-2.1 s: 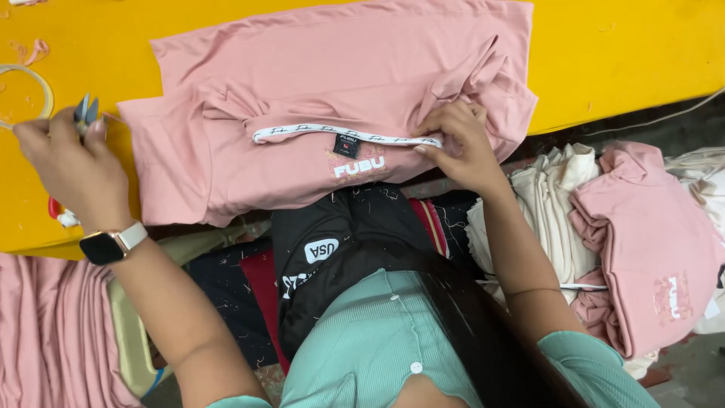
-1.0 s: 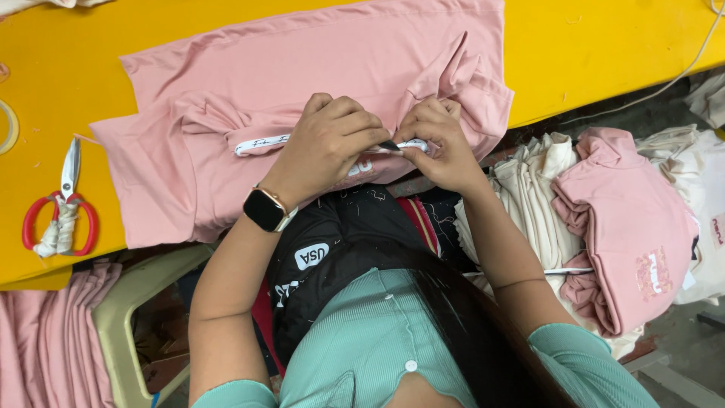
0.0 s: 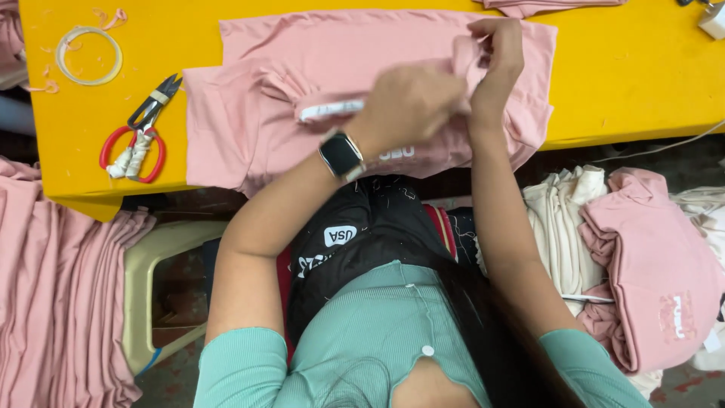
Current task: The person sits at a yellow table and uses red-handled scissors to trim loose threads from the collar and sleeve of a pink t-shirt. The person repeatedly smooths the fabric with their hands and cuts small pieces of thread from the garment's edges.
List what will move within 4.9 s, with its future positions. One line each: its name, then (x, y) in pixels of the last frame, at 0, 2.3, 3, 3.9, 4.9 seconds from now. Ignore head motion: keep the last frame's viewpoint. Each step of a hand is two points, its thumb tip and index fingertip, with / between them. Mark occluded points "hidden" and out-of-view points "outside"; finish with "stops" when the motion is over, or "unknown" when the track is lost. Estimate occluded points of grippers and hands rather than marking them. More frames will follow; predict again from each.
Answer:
pink FUBU t-shirt: (368, 96) (390, 109) (380, 112) (373, 116) (398, 149)
left hand: (456, 98)/(445, 100) (344, 100)/(339, 106) (361, 167)/(357, 162) (271, 130)/(238, 106) (251, 200)/(234, 174)
right hand: (484, 39)/(472, 35) (446, 104)/(447, 84) (370, 111)/(361, 143) (419, 113)/(404, 125) (448, 150)/(459, 132)

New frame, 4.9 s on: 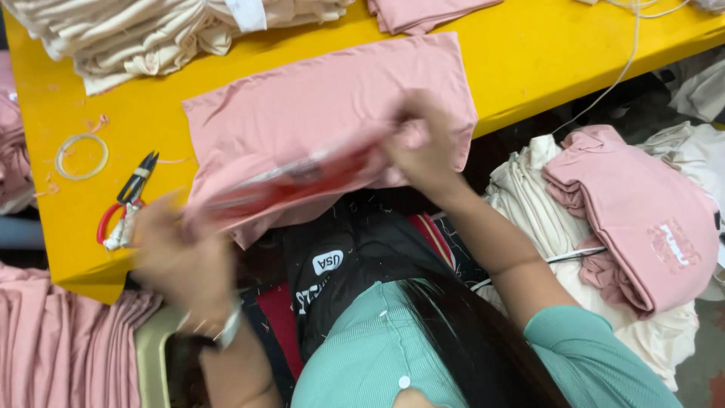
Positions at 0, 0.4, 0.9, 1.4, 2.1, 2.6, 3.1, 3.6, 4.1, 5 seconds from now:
pink FUBU t-shirt: (328, 142) (319, 150) (323, 157) (331, 151) (338, 128) (322, 115) (315, 118) (313, 115) (310, 104) (316, 112)
left hand: (215, 216)/(192, 193) (202, 203)/(187, 176) (189, 247)/(169, 238) (235, 228)/(227, 212) (198, 60)/(189, 50) (223, 81)/(238, 74) (218, 142)/(213, 142) (174, 115)/(176, 109) (215, 117)/(203, 123) (113, 110)/(111, 115)
right hand: (374, 133)/(379, 116) (349, 153)/(344, 137) (315, 134)/(308, 121) (469, 204)/(447, 196) (370, 36)/(363, 12) (294, 105)/(252, 27) (303, 99)/(278, 14) (312, 81)/outside (325, 73)/outside (233, 133)/(220, 73)

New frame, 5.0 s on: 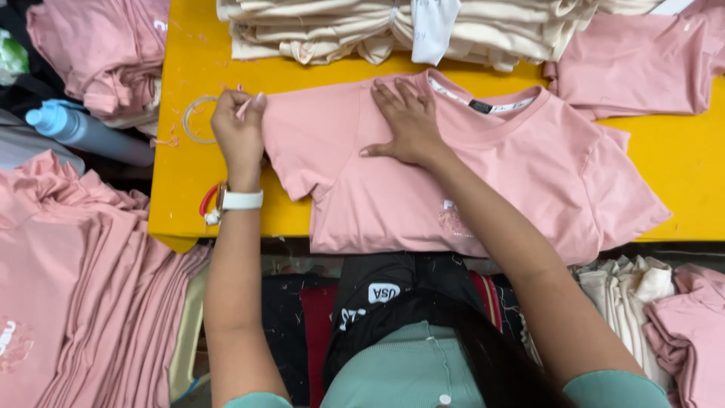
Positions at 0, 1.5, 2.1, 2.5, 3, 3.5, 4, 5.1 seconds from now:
pink FUBU t-shirt: (453, 170) (486, 187) (485, 183) (482, 185) (485, 187) (496, 193) (492, 192) (496, 210)
left hand: (263, 98)/(259, 103) (428, 134)/(431, 121) (443, 136)/(449, 123) (456, 213)/(457, 187) (393, 239)/(393, 229) (369, 233)/(368, 191) (385, 242)/(382, 202) (407, 168)/(406, 146)
right hand: (361, 157)/(372, 90) (484, 245)/(473, 253) (484, 236)/(476, 238) (476, 211)/(478, 214) (491, 225)/(488, 223) (535, 217)/(529, 205) (535, 207)/(521, 206) (516, 241)/(501, 237)

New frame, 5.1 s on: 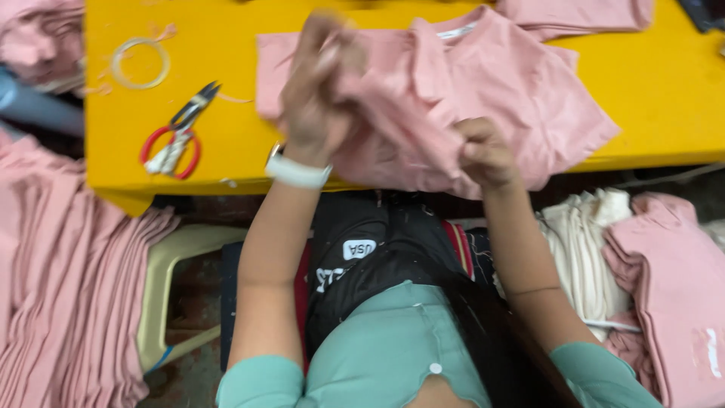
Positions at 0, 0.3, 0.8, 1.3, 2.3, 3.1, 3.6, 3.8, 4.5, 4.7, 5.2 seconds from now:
pink FUBU t-shirt: (442, 108) (440, 103) (439, 98) (446, 100) (443, 97) (441, 92) (438, 94) stops
red-handled scissors: (178, 141) (178, 141) (185, 134) (277, 160) (370, 152) (386, 179) (391, 174) (390, 177) (394, 174) (394, 172) (394, 178)
left hand: (342, 57)/(339, 34) (236, 76)/(243, 55) (193, 143)/(169, 152) (300, 191)/(291, 166) (400, 174)/(377, 145) (383, 204)/(380, 178) (386, 203)/(385, 174) (384, 205)/(384, 179) (386, 203)/(387, 175) (388, 200)/(387, 172) (387, 204)/(389, 180)
right hand: (467, 146)/(454, 148) (423, 122)/(439, 70) (385, 135)/(413, 67) (380, 146)/(420, 72) (406, 143)/(424, 103) (409, 149)/(430, 98) (411, 146)/(434, 99) (418, 140)/(436, 101) (417, 139)/(440, 96) (415, 143)/(437, 98) (425, 138)/(438, 108)

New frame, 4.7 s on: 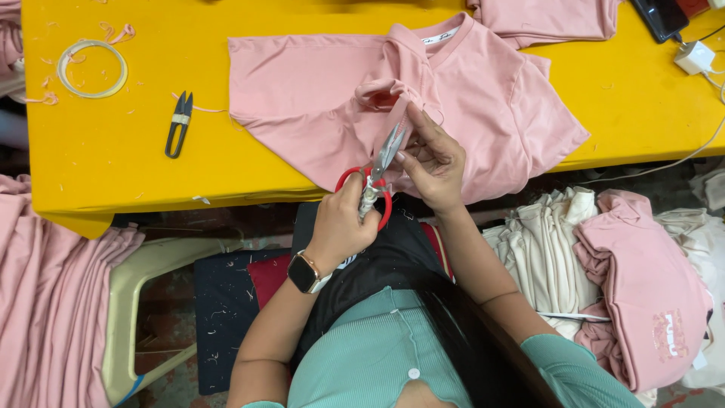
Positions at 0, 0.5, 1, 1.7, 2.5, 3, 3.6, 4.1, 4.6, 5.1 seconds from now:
red-handled scissors: (374, 181) (374, 187) (377, 181) (376, 179) (352, 166) (353, 36) (345, 86) (354, 136) (342, 150) (336, 152)
left hand: (370, 210)/(367, 181) (369, 214)/(370, 189) (372, 211)/(373, 183) (371, 210)/(372, 182) (362, 193)/(362, 161) (350, 71)/(351, 42) (368, 115)/(345, 99) (373, 149)/(357, 138) (357, 160)/(343, 152) (362, 158)/(342, 152)
right hand: (395, 153)/(416, 108) (404, 146)/(416, 117) (394, 153)/(414, 111) (398, 149)/(418, 107) (405, 147)/(420, 99) (465, 56)/(479, 34) (446, 59)/(444, 5) (386, 138)/(400, 122) (379, 134)/(382, 115) (385, 141)/(385, 114)

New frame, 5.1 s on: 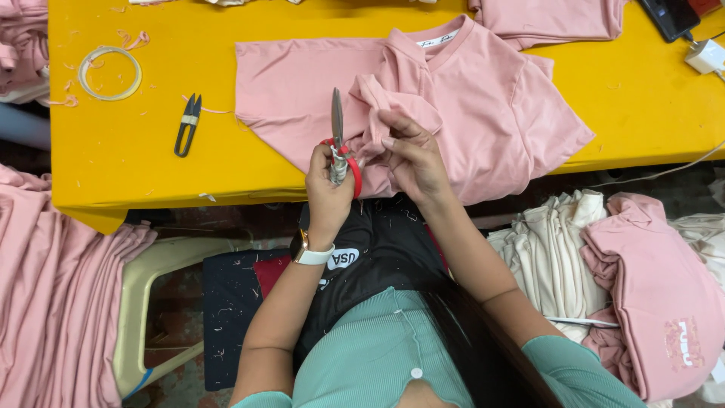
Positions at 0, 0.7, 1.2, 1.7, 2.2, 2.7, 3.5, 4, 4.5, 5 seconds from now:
red-handled scissors: (339, 152) (341, 171) (353, 180) (363, 172) (367, 174) (371, 176) (373, 174) (373, 172) (370, 171) (367, 165)
left hand: (363, 158)/(345, 152) (357, 189)/(351, 167) (349, 203)/(344, 185) (359, 199)/(355, 173) (363, 201)/(361, 176) (365, 201)/(365, 179) (368, 202)/(367, 180) (369, 199)/(370, 172) (368, 197)/(365, 171) (367, 193)/(368, 166)
right hand: (386, 141)/(387, 115) (388, 142)/(396, 97) (384, 146)/(401, 97) (379, 147)/(401, 97) (393, 141)/(411, 99) (397, 142)/(411, 106) (402, 137)/(414, 107) (391, 142)/(413, 99) (387, 148)/(409, 100) (386, 150)/(406, 102)

